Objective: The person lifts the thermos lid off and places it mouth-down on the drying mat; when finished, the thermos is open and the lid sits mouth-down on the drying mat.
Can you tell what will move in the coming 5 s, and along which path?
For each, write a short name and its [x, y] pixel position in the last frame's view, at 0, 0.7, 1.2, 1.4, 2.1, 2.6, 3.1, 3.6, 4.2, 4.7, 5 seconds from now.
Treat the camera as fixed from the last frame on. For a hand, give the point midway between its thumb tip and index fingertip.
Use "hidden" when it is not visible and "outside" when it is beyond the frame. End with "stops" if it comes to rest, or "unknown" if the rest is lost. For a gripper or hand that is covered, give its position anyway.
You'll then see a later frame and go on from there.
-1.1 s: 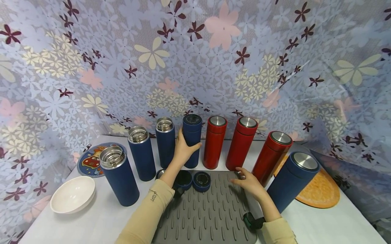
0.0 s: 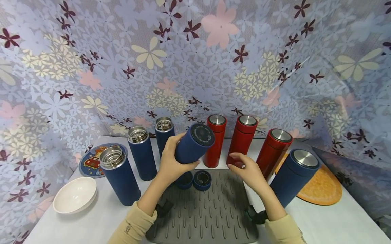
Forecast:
blue thermos body: [186, 153] [179, 178] [177, 178] [176, 177] [173, 182] stops
blue thermos lid: [200, 137] [216, 172] [217, 177] [217, 177] [213, 179] stops
left hand: [198, 146] [206, 174] [206, 177] [206, 177] [201, 179] stops
right hand: [234, 159] [224, 161] [219, 169] [218, 170] [215, 177] [218, 170] [218, 172] [215, 174] [217, 171] stops

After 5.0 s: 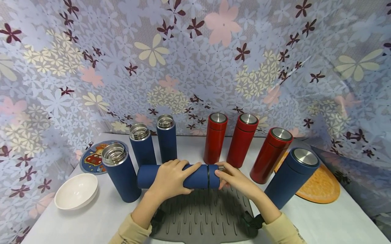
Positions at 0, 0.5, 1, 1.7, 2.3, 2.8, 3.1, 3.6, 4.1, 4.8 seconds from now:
blue thermos body: [173, 177] [173, 175] [173, 175] [173, 175] [175, 175] [178, 169] [178, 152] [190, 142] [191, 146] [192, 142]
blue thermos lid: [214, 176] [214, 175] [215, 174] [216, 175] [218, 174] [227, 171] [228, 174] [228, 176] stops
left hand: [202, 176] [202, 174] [203, 174] [203, 174] [203, 174] [201, 164] [190, 143] [196, 135] [197, 139] [196, 131]
right hand: [219, 168] [219, 163] [219, 167] [219, 168] [220, 171] [230, 170] [230, 173] [230, 175] stops

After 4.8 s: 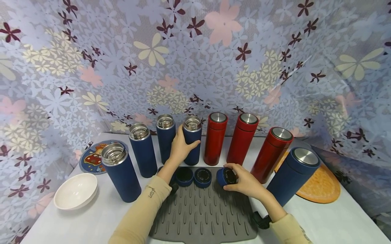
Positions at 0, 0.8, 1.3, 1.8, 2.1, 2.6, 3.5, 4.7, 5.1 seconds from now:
red thermos body: [214, 144] [214, 144] [214, 144] [214, 144] [214, 144] [213, 145] [211, 149] [200, 161] [200, 162]
red thermos lid with steel top: [218, 121] [218, 121] [218, 121] [218, 121] [216, 121] [217, 121] [226, 128] [232, 153] [232, 154]
left hand: [196, 131] [196, 130] [196, 130] [196, 130] [195, 133] [193, 147] [203, 151] [199, 160] [199, 161]
right hand: [228, 175] [224, 178] [219, 140] [215, 118] [214, 119] [214, 120] [221, 125] [232, 142] [233, 146]

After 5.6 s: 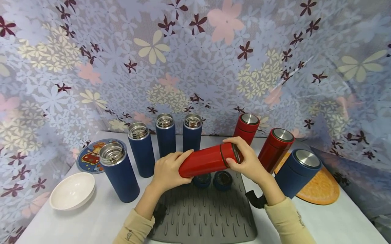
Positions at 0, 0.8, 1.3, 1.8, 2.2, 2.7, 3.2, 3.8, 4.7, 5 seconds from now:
red thermos body: [197, 163] [192, 165] [192, 166] [190, 165] [190, 164] [191, 164] [190, 164] [191, 165] [193, 170] [194, 168]
red thermos lid with steel top: [230, 155] [227, 163] [227, 163] [225, 161] [225, 161] [225, 161] [225, 160] [226, 161] [230, 165] [237, 161]
left hand: [197, 163] [192, 164] [192, 164] [190, 163] [190, 163] [190, 163] [189, 163] [192, 166] [195, 169] [195, 168]
right hand: [228, 150] [229, 156] [229, 161] [228, 153] [228, 158] [226, 154] [228, 150] [228, 158] [232, 162] [239, 162]

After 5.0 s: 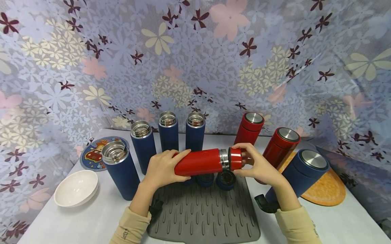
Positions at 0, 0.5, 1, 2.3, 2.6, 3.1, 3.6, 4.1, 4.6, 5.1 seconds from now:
red thermos body: [195, 163] [203, 148] [208, 136] [220, 139] [220, 139] [219, 139] stops
red thermos lid with steel top: [236, 159] [247, 161] [247, 164] [249, 169] [249, 169] [247, 169] [243, 172] [233, 179] [229, 191] [228, 196]
left hand: [195, 163] [201, 154] [213, 140] [225, 138] [224, 139] [223, 137] [220, 140] [211, 148] [203, 153] [202, 151]
right hand: [238, 159] [248, 160] [249, 163] [252, 169] [251, 169] [250, 169] [245, 171] [234, 178] [229, 192] [228, 195]

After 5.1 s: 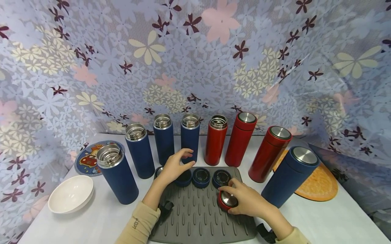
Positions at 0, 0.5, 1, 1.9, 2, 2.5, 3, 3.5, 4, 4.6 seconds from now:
red thermos with steel-topped lid: [241, 139] [241, 139] [241, 139] [241, 139] [241, 139] [240, 139] [238, 140] [232, 145] [224, 150] [214, 158]
left hand: [199, 156] [199, 156] [197, 156] [198, 158] [198, 158] [198, 158] [200, 157] [199, 157] [197, 153] [190, 146]
right hand: [228, 199] [227, 198] [241, 145] [248, 127] [248, 127] [245, 128] [243, 129] [237, 134] [227, 139] [209, 150]

